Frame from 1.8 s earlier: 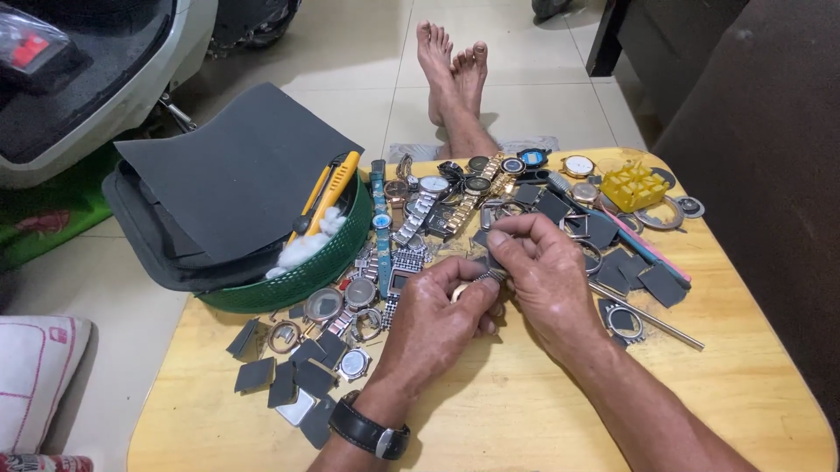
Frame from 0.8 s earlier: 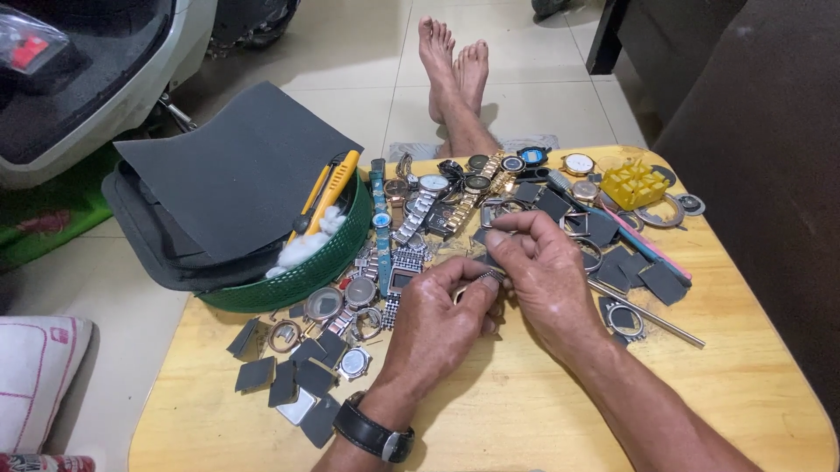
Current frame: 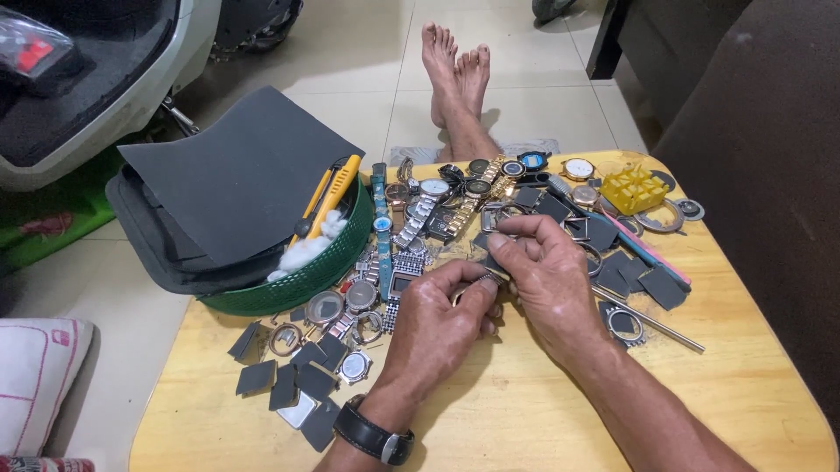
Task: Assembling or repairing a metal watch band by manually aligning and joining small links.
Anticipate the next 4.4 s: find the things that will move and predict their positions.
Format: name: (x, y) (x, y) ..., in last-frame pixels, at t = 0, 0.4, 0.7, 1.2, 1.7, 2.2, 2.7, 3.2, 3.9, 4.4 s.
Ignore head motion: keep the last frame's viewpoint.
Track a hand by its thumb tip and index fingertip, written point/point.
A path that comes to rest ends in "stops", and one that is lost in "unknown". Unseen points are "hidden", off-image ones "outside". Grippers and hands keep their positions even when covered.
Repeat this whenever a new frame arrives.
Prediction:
left hand: (486, 289)/(498, 285) (490, 291)/(500, 295) (489, 289)/(497, 293) (479, 280)/(493, 286) (472, 273)/(491, 278) (468, 272)/(489, 279) (474, 279)/(491, 283) (473, 274)/(492, 288) stops
right hand: (493, 239)/(501, 225) (494, 252)/(495, 226) (496, 251)/(495, 229) (478, 250)/(489, 226) (485, 245)/(497, 222) (486, 243)/(505, 219) (487, 246)/(498, 220) (486, 256)/(498, 223) (486, 251)/(493, 227) (476, 252)/(483, 236)

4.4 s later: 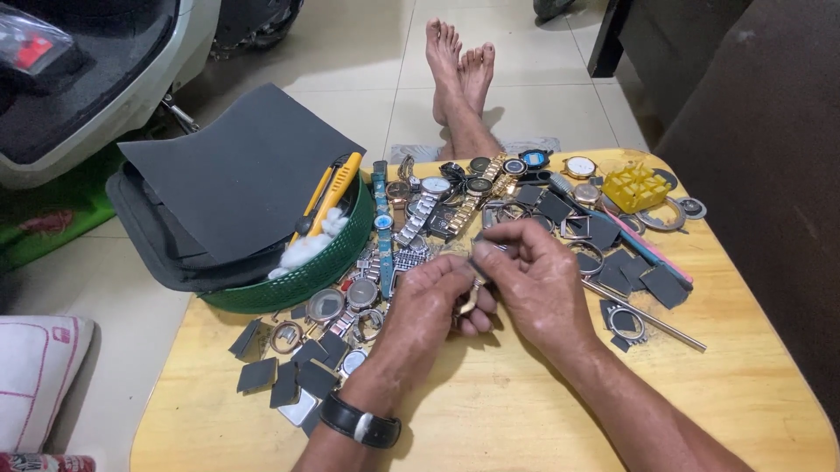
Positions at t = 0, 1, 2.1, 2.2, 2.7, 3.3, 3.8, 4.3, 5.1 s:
metal watch case with patterned band end: (471, 295) (474, 294) (471, 290) (474, 288) (475, 290) (481, 283) stops
left hand: (467, 272)/(487, 277) (469, 275)/(487, 276) (468, 284)/(487, 280) (472, 284)/(487, 281) (472, 273)/(482, 280) (475, 279)/(489, 282) (475, 280)/(490, 285) (484, 277)/(490, 290) (486, 282)/(494, 295)
right hand: (475, 249)/(482, 233) (478, 248)/(491, 229) (479, 267)/(477, 236) (486, 250)/(485, 235) (469, 252)/(471, 240) (483, 243)/(491, 226) (494, 236)/(503, 218) (490, 235)/(499, 228) (493, 249)/(486, 232)

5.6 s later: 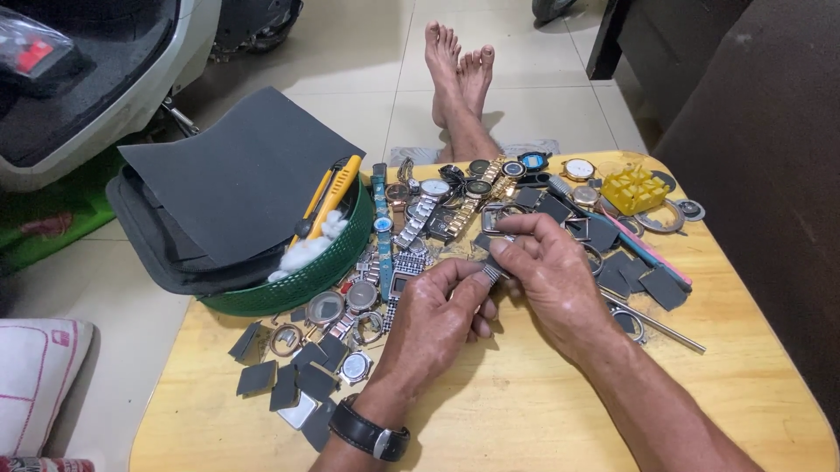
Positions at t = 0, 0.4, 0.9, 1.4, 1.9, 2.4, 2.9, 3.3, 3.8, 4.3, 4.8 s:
metal watch case with patterned band end: (486, 281) (477, 287) (480, 284) (481, 283) (477, 283) (478, 286) (475, 293) (471, 298) (473, 294) stops
small folded dark sandpaper piece: (492, 252) (492, 251) (492, 253) (489, 263) (484, 268) (485, 265) (479, 268) (481, 272) (481, 265) stops
left hand: (484, 282)/(495, 287) (471, 272)/(485, 280) (486, 290)/(488, 281) (475, 281)/(488, 273) (472, 274)/(485, 274) (478, 281)/(490, 276) (475, 278)/(490, 272) (464, 274)/(480, 270) (463, 275)/(484, 268) (467, 275)/(485, 269) (467, 274)/(481, 262)
right hand: (497, 249)/(498, 226) (497, 237)/(500, 232) (492, 243)/(500, 232) (480, 248)/(488, 239) (471, 254)/(477, 243) (483, 252)/(483, 250) (478, 258)/(478, 255) (482, 252)/(480, 250) (474, 262)/(478, 248) (476, 253)/(485, 248) (480, 249)/(484, 242)

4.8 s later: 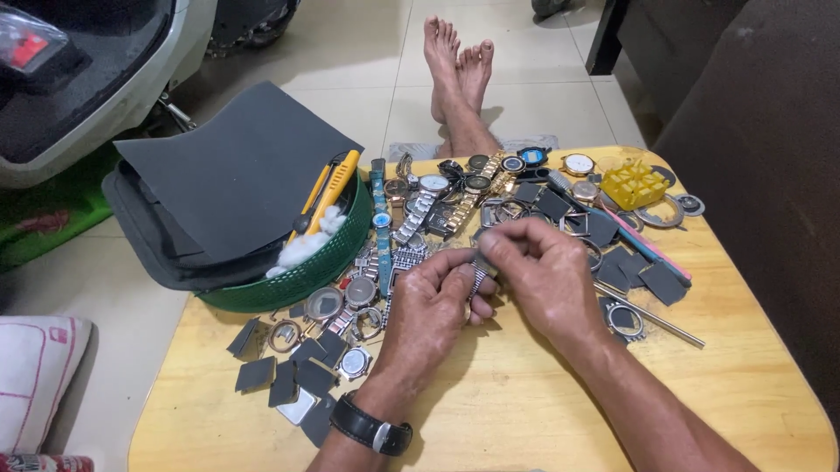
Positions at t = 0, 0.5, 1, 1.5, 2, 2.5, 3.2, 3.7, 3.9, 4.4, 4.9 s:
metal watch case with patterned band end: (474, 288) (474, 289) (481, 286) (480, 284) stops
left hand: (465, 270)/(479, 258) (464, 274)/(480, 250) (486, 285)/(494, 285) (484, 285)/(493, 288) (497, 293)/(495, 279) (484, 279)/(492, 280) (477, 277)/(489, 278) (482, 278)/(492, 286) (492, 285)/(499, 289) (482, 279)/(492, 290) (481, 279)/(495, 281)
right hand: (478, 244)/(482, 238) (479, 249)/(486, 235) (495, 252)/(499, 227) (497, 243)/(498, 233) (492, 253)/(484, 237) (488, 247)/(489, 230) (478, 252)/(477, 231) (495, 250)/(494, 234) (493, 254)/(488, 245) (481, 260)/(476, 237) (479, 252)/(478, 256)

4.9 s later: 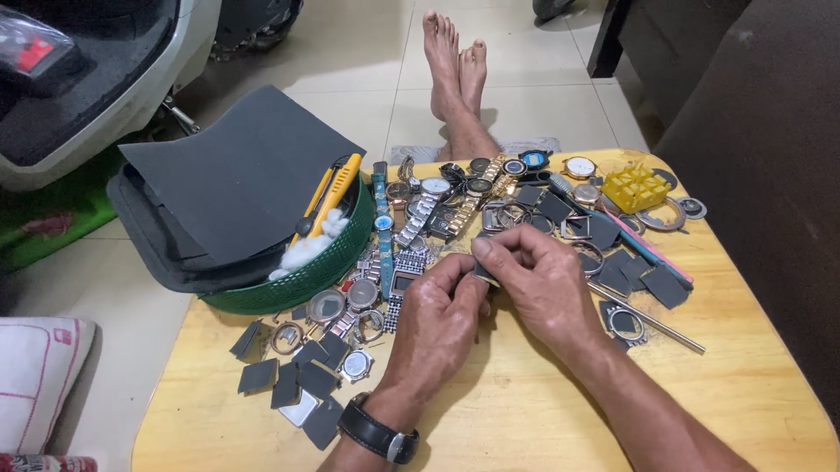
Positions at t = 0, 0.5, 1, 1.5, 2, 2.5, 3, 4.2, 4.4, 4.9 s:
small folded dark sandpaper piece: (484, 266) (487, 263) (487, 265) (489, 261) (486, 265) (488, 251) (487, 253) (485, 246) (491, 247) (483, 260)
right hand: (479, 254)/(478, 258) (486, 250)/(487, 239) (484, 248)/(487, 251) (488, 244)/(493, 245) (481, 256)/(471, 254) (480, 267)/(478, 233) (481, 244)/(492, 230) (466, 259)/(476, 231) (493, 238)/(505, 225) (471, 255)/(471, 246)

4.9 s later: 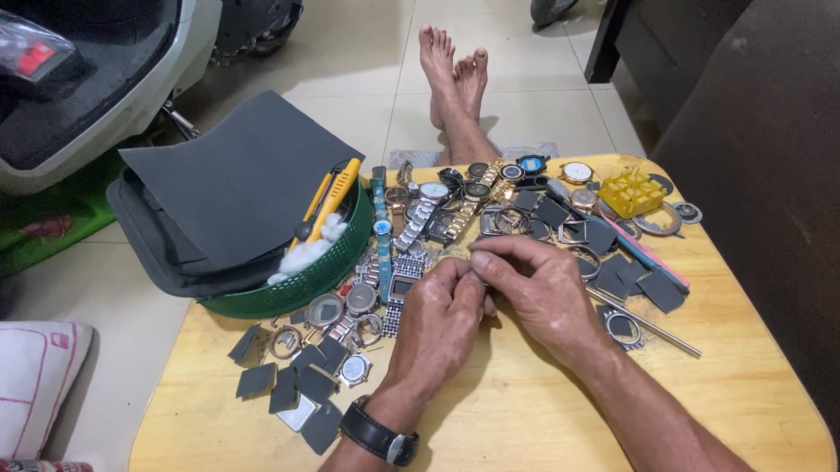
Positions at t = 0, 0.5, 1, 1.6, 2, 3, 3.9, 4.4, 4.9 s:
right hand: (470, 258)/(470, 249) (488, 258)/(486, 246) (481, 267)/(482, 231) (478, 259)/(477, 244) (480, 257)/(486, 233) (486, 259)/(490, 237) (490, 254)/(494, 236) (481, 253)/(485, 246) (486, 250)/(489, 237)

